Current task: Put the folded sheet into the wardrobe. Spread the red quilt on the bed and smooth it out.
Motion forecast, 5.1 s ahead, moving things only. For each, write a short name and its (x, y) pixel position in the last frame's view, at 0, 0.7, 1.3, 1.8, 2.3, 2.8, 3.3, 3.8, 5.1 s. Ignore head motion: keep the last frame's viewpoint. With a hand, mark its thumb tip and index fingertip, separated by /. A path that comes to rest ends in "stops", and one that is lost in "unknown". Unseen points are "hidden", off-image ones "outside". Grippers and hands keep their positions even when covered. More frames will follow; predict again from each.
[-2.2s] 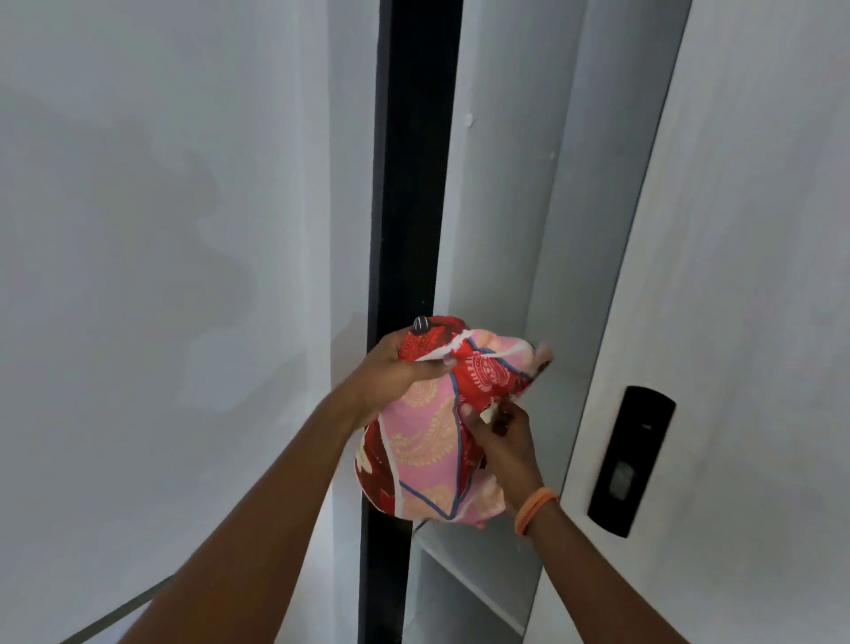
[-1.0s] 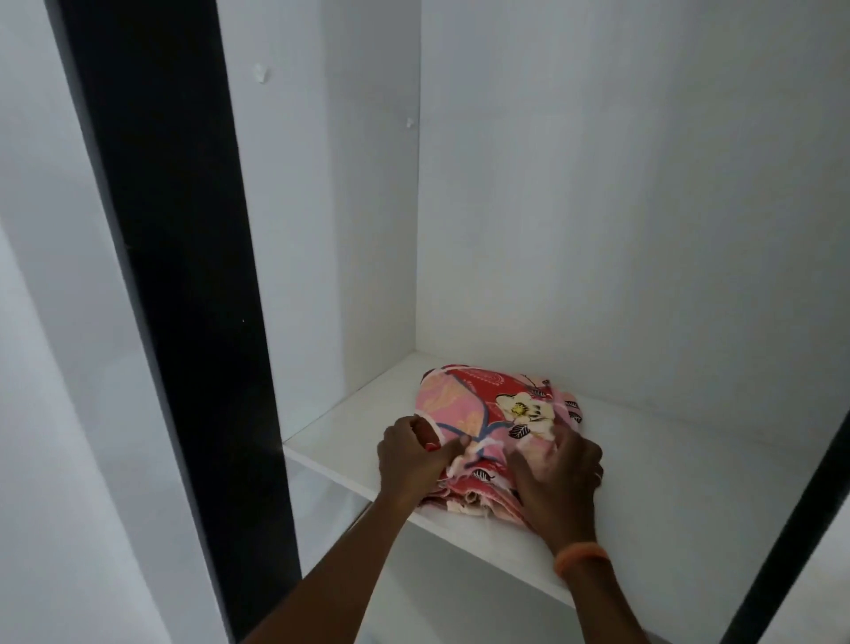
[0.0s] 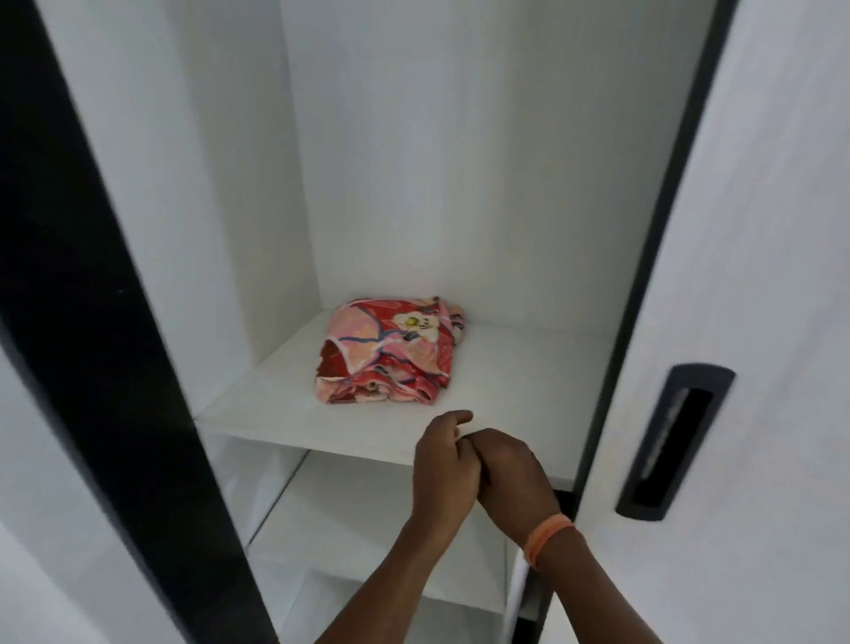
pale wood sliding wardrobe door: (757, 345) outside (770, 373) (668, 371) (561, 345) (467, 324) (444, 317) (282, 316) (282, 316)
left hand: (469, 438)/(482, 413) (650, 446)/(616, 390) (558, 432)/(548, 378) (458, 432)/(410, 386) (386, 415)/(314, 374) (301, 399)/(229, 361) (284, 409)/(226, 360) outside unknown
right hand: (482, 461)/(465, 452) (675, 423)/(764, 382) (568, 419)/(633, 373) (482, 432)/(486, 377) (401, 434)/(395, 374) (314, 421)/(295, 362) (296, 429)/(281, 364) outside/(158, 579) unknown

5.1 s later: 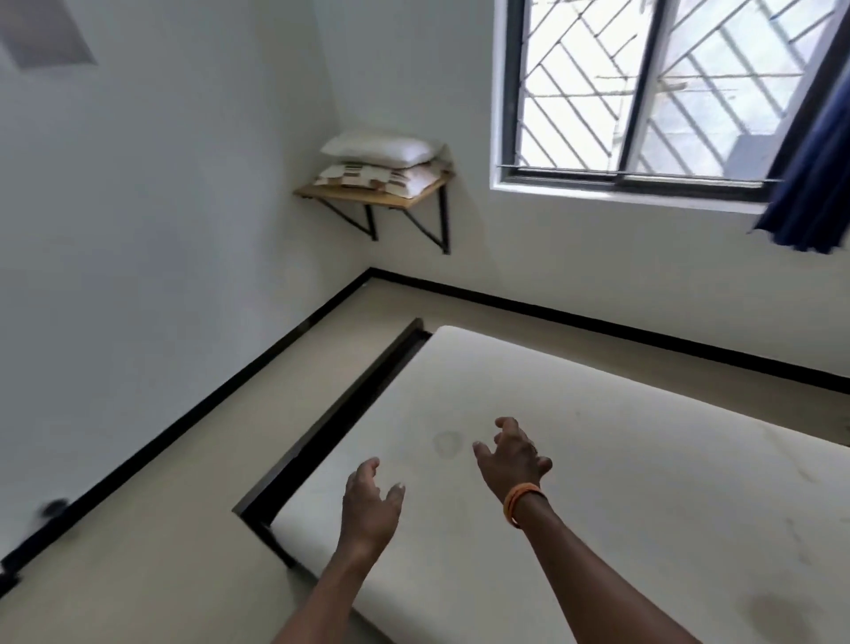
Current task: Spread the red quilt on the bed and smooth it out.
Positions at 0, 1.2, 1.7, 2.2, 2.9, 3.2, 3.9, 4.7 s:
left hand: (399, 485)/(377, 461) (193, 270)/(195, 267) (262, 211)/(264, 211) (368, 173)/(373, 174) (508, 154)/(515, 156) (580, 153)/(589, 156) (819, 166)/(829, 168) outside
right hand: (476, 441)/(496, 423) (246, 274)/(262, 275) (297, 219)/(307, 224) (391, 186)/(397, 190) (524, 170)/(529, 174) (594, 165)/(600, 170) (844, 166)/outside outside

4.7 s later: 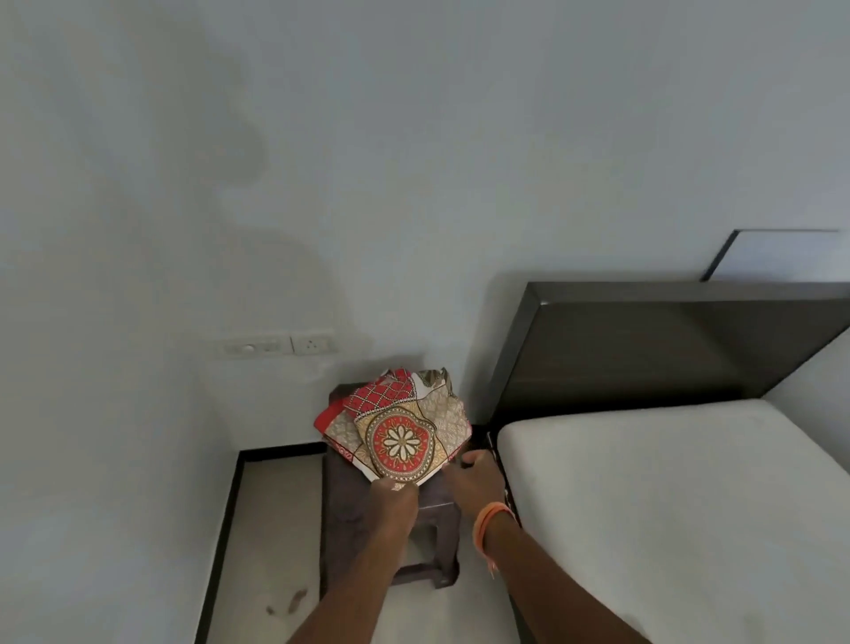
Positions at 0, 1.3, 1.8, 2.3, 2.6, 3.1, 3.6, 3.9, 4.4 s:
red patterned quilt: (396, 429) (557, 446) outside outside outside outside outside outside outside
left hand: (412, 487)/(412, 493) (595, 455)/(586, 433) outside outside outside outside outside outside outside
right hand: (445, 466)/(456, 458) (591, 443)/(576, 463) outside unknown

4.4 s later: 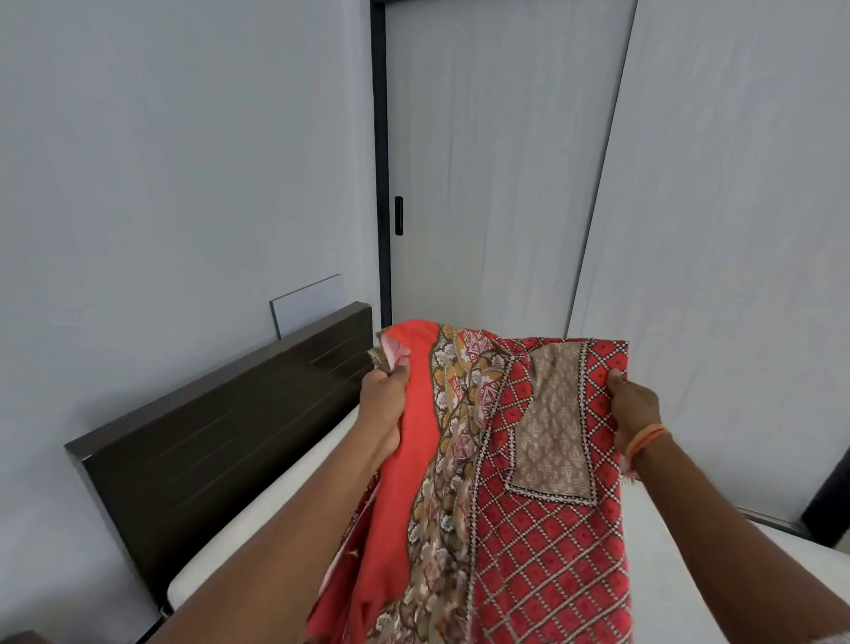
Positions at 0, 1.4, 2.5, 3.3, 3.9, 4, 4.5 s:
red patterned quilt: (491, 491) (476, 531) (571, 508) (549, 514) (532, 532) (536, 548) (536, 538)
left hand: (412, 361)/(419, 372) (461, 442)/(478, 445) (443, 323)/(445, 327) (534, 367)/(532, 376) (517, 427)/(517, 436) (510, 431)/(507, 438) (451, 387)/(449, 394)
right hand: (610, 371)/(597, 398) (534, 436)/(487, 432) (737, 389)/(716, 414) (522, 413)/(534, 444) (514, 446)/(519, 475) (526, 454)/(519, 472) (678, 447)/(664, 446)

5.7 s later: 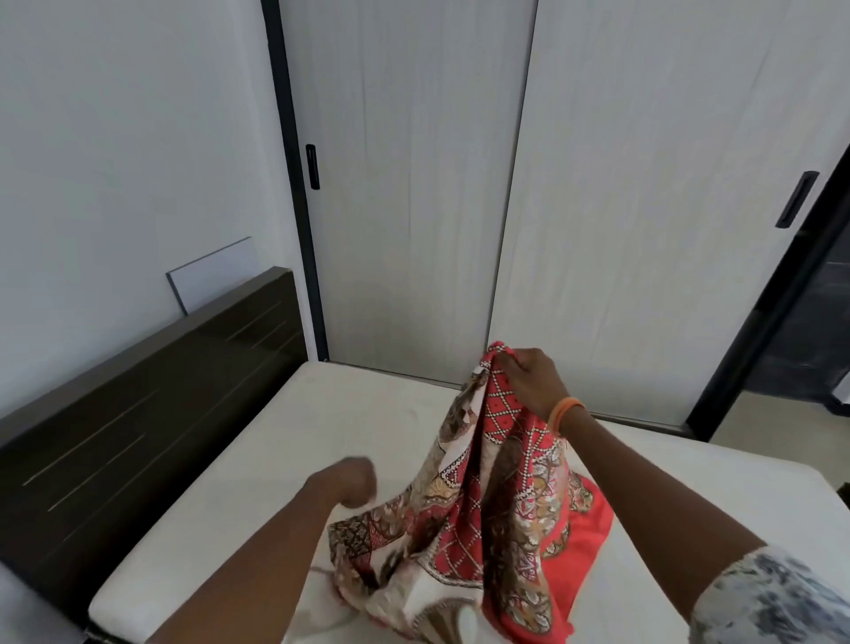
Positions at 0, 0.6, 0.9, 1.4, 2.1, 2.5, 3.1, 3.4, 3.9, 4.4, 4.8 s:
red patterned quilt: (478, 531) (478, 492) (493, 507) (493, 504) (480, 456) (497, 480) (540, 451) (527, 433) (517, 417) (504, 444) (579, 484)
left hand: (355, 507)/(372, 490) (401, 428)/(360, 394) (405, 401)/(411, 405) (446, 365)/(434, 353) (367, 366)/(376, 371) (454, 333)/(451, 317) (502, 427)/(458, 372) (437, 403)/(441, 414) (417, 244)/(395, 221) (405, 330)/(401, 340) (483, 378)/(466, 370)
right hand: (501, 352)/(515, 381) (548, 303)/(557, 341) (541, 361)/(554, 340) (493, 326)/(493, 328) (542, 327)/(566, 296) (533, 304)/(538, 298) (598, 276)/(603, 281) (632, 263)/(634, 268) (661, 282)/(653, 279) (609, 352)/(628, 289) (741, 351)/(737, 353)

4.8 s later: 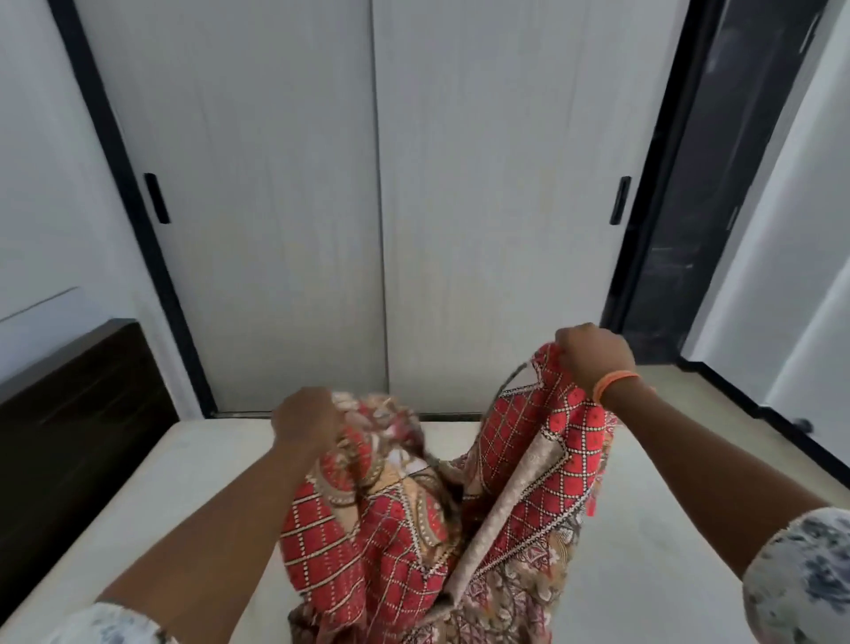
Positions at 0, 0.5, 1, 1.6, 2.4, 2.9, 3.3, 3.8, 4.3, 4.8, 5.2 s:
red patterned quilt: (445, 518) (553, 436) (535, 411) (498, 404) (474, 389) (493, 392) (467, 407) (486, 373) (506, 288) (452, 320) (472, 401)
left hand: (337, 421)/(320, 414) (557, 321)/(564, 316) (490, 285)/(486, 299) (504, 317)/(502, 308) (516, 238)/(514, 245) (413, 384)/(413, 399) (482, 263)/(487, 263) (407, 377)/(397, 368) (297, 206)/(297, 207) (243, 201)/(231, 204) (425, 335)/(393, 273)
right hand: (570, 349)/(569, 352) (582, 344)/(600, 339) (669, 321)/(656, 327) (554, 279)/(544, 279) (490, 277)/(497, 256) (586, 218)/(593, 227) (506, 300)/(489, 258) (612, 167)/(614, 157) (677, 99)/(674, 97) (693, 83)/(685, 80) (579, 198)/(570, 197)

